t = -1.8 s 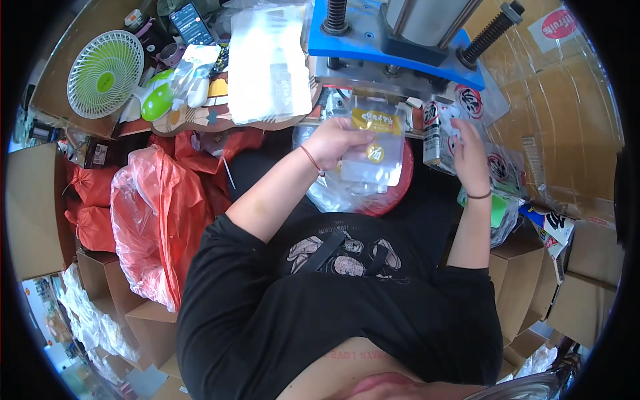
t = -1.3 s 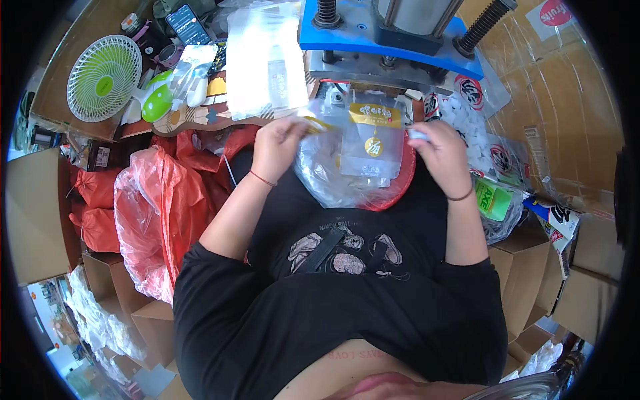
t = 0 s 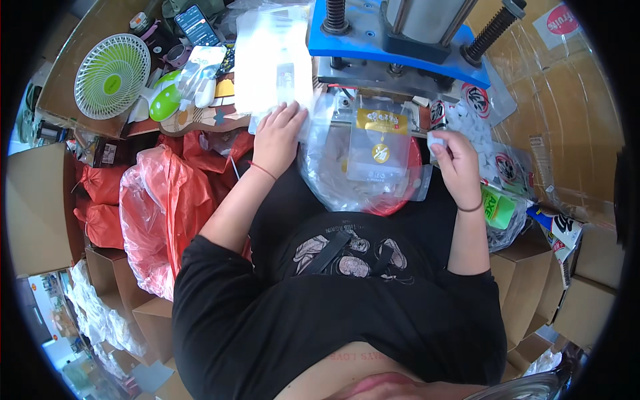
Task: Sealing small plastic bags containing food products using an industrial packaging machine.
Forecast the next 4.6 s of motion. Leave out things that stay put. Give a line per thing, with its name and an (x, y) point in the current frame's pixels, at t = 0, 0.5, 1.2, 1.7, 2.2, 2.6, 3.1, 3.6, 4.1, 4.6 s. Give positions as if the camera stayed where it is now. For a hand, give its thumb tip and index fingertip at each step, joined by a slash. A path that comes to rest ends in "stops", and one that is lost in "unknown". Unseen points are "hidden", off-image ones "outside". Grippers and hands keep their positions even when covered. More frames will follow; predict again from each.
clear pouch with gold label: (285, 118) (370, 169) (381, 144) (380, 141) hidden hidden hidden hidden hidden hidden
clear pouch with gold label: hidden hidden hidden (279, 98) (362, 158) (402, 191) (382, 145) (366, 119) hidden hidden
white plastic spout: (435, 141) (390, 123) hidden hidden hidden hidden hidden hidden hidden hidden
white plastic spout: hidden hidden hidden hidden (429, 135) (428, 151) hidden hidden hidden hidden
left hand: (306, 116)/(299, 101) (373, 164)/(368, 168) (358, 118)/(345, 108) (284, 120)/(293, 103) (356, 156)/(350, 157) (396, 187)/(400, 189) (380, 133)/(386, 130) (333, 139)/(349, 132) (349, 149)/(343, 142) (329, 143)/(332, 141)
right hand: (434, 141)/(434, 135) (401, 123)/(399, 121) (450, 166)/(451, 151) (459, 133)/(464, 122) (430, 138)/(428, 126) (435, 142)/(430, 136) (469, 143)/(456, 131) (470, 136)/(475, 128) stops

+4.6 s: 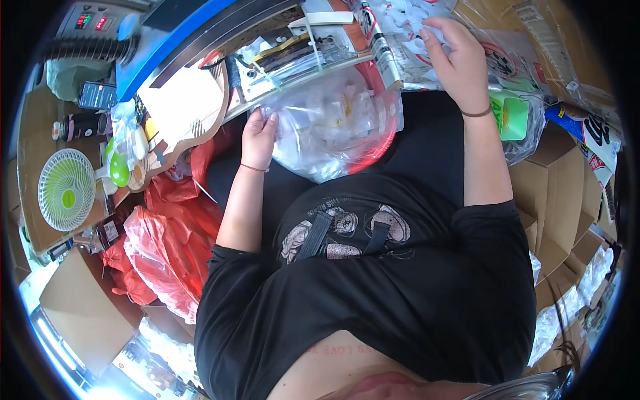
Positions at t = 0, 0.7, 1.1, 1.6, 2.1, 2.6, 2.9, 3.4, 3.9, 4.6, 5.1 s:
clear pouch with gold label: hidden (213, 121) (268, 113) (344, 159) (319, 116) (301, 102) (301, 102) hidden hidden hidden hidden
clear pouch with gold label: hidden hidden hidden hidden hidden (178, 110) (238, 117) (330, 148) (317, 120) (298, 102) hidden
clear pouch with gold label: hidden hidden hidden hidden hidden hidden hidden hidden hidden (223, 111) (322, 130)
white plastic spout: hidden (445, 30) (339, 83) (343, 87) (302, 51) hidden hidden hidden hidden hidden hidden
white plastic spout: hidden hidden hidden hidden (405, 54) (391, 63) (319, 106) (327, 65) (305, 51) hidden hidden
white plastic spout: hidden hidden hidden hidden hidden hidden hidden hidden hidden (333, 89) (322, 37)
left hand: (277, 114)/(280, 110) (221, 123)/(209, 110) (254, 120)/(256, 116) (339, 139)/(356, 139) (320, 114)/(326, 101) (225, 100)/(207, 91) (252, 124)/(246, 114) (337, 136)/(346, 134) (330, 112)/(340, 103) (227, 122)/(229, 114) (306, 118)/(320, 124)
right hand: (426, 33)/(428, 23) (441, 36)/(441, 23) (334, 82)/(334, 68) (345, 91)/(345, 80) (407, 54)/(392, 43) (385, 67)/(387, 67) (324, 91)/(330, 87) (316, 73)/(320, 65) (388, 13)/(385, 22) (335, 93)/(334, 84) (322, 43)/(317, 37)

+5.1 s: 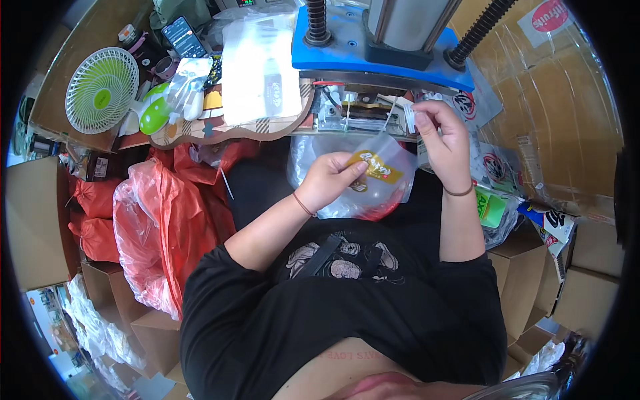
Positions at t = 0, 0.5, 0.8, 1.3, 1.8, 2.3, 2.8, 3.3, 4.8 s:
clear pouch with gold label: (370, 175) (375, 172) (365, 150) (363, 146) hidden hidden hidden hidden hidden
clear pouch with gold label: hidden hidden hidden (289, 129) (370, 179) (388, 194) (368, 149) (369, 150) hidden
clear pouch with gold label: hidden hidden hidden hidden hidden hidden hidden (319, 132) (385, 190)
white plastic spout: (410, 117) (387, 121) hidden hidden hidden hidden hidden hidden hidden
white plastic spout: hidden hidden hidden hidden (388, 138) (410, 150) hidden hidden hidden
left hand: (364, 162)/(367, 171) (376, 174)/(380, 174) (348, 130)/(341, 126) (296, 142)/(293, 131) (370, 182)/(367, 183) (386, 186)/(390, 188) (366, 141)/(369, 133) (306, 140)/(303, 131) (380, 184)/(384, 188)
right hand: (409, 120)/(407, 115) (438, 149)/(443, 136) (439, 166)/(436, 157) (447, 147)/(445, 138) (398, 139)/(396, 132) (416, 146)/(412, 145) (434, 158)/(433, 145) (415, 148)/(415, 142) (403, 144)/(406, 144)

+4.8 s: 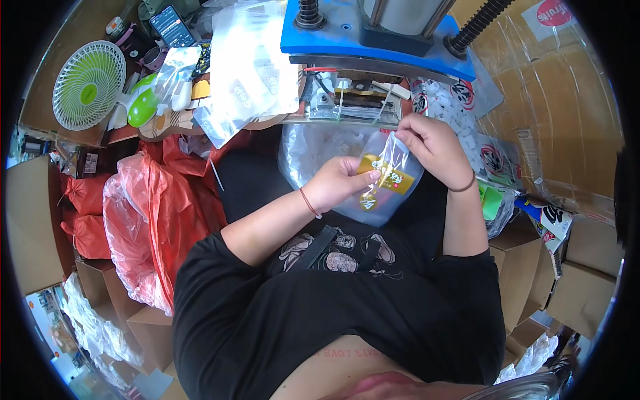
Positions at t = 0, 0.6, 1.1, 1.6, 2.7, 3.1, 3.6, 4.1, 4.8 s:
clear pouch with gold label: (380, 181) (384, 187) (366, 134) (363, 137) hidden hidden hidden hidden hidden
clear pouch with gold label: (228, 115) (228, 115) (228, 115) (248, 125) (363, 138) (361, 137) hidden hidden hidden
clear pouch with gold label: hidden hidden hidden hidden hidden (271, 122) (361, 164) (363, 137) (361, 140)
white plastic spout: (401, 136) (407, 149) hidden hidden hidden hidden hidden hidden hidden
white plastic spout: hidden hidden hidden hidden hidden (450, 124) (382, 118) hidden hidden
left hand: (376, 174)/(380, 179) (382, 177)/(386, 182) (365, 128)/(367, 125) (270, 131)/(258, 113) (358, 124)/(361, 117) (275, 120)/(266, 106) (359, 167)/(360, 165) (363, 123)/(367, 123) (321, 140)/(316, 142)
right hand: (401, 134)/(404, 133) (407, 139)/(405, 138) (436, 134)/(435, 120) (448, 127)/(449, 115) (437, 130)/(436, 116) (451, 131)/(453, 121) (389, 122)/(385, 112) (440, 137)/(441, 123) (421, 156)/(423, 141)

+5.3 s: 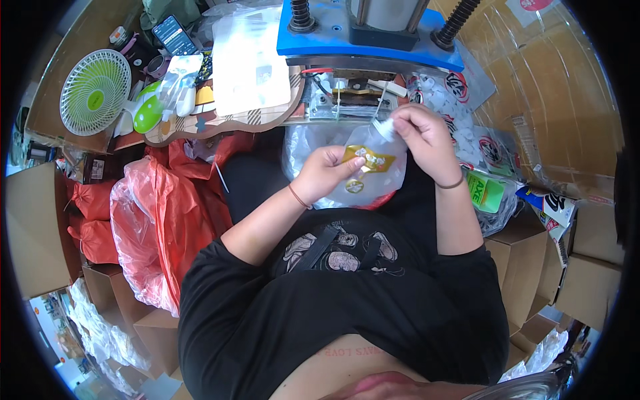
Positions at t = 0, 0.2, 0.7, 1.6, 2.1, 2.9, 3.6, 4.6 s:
clear pouch with gold label: (365, 168) (374, 175) (371, 157) (360, 137) hidden hidden hidden hidden
clear pouch with gold label: hidden hidden hidden (312, 134) (366, 169) (359, 135) hidden hidden
clear pouch with gold label: hidden hidden hidden hidden hidden hidden (359, 166) (360, 134)
white plastic spout: (385, 128) (403, 125) (372, 107) hidden hidden hidden hidden hidden
white plastic spout: hidden hidden hidden (454, 142) (380, 123) hidden hidden hidden
white plastic spout: hidden hidden hidden hidden hidden (425, 125) (366, 122) hidden
left hand: (363, 164)/(362, 167) (373, 167)/(376, 171) (368, 157)/(375, 152) (312, 134)/(309, 138) (365, 170)/(364, 172) (303, 96)/(272, 70) (357, 164)/(357, 165) (285, 123)/(283, 108)
right hand: (395, 124)/(399, 127) (407, 121)/(407, 124) (451, 132)/(459, 119) (454, 146)/(455, 137) (390, 126)/(386, 120) (424, 127)/(422, 113) (379, 116)/(376, 112) (444, 120)/(447, 107)

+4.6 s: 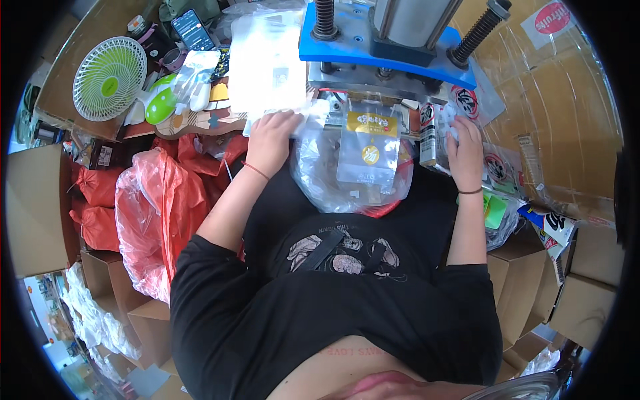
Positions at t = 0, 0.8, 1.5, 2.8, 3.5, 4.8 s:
clear pouch with gold label: (288, 118) (382, 190) (375, 153) hidden hidden hidden
clear pouch with gold label: hidden hidden hidden (380, 190) (371, 146) hidden
white plastic spout: (453, 133) (404, 147) (378, 102) hidden hidden hidden
white plastic spout: hidden hidden hidden hidden (454, 131) (414, 173)
left hand: (297, 128)/(296, 113) (379, 175)/(380, 184) (374, 149)/(379, 143) (379, 182)/(382, 181) (309, 96)/(287, 79) (386, 196)/(392, 199)
right hand: (452, 135)/(455, 123) (405, 140)/(405, 135) (441, 159)/(448, 149) (404, 146)/(398, 139) (455, 137)/(459, 124) (422, 179)/(423, 169)

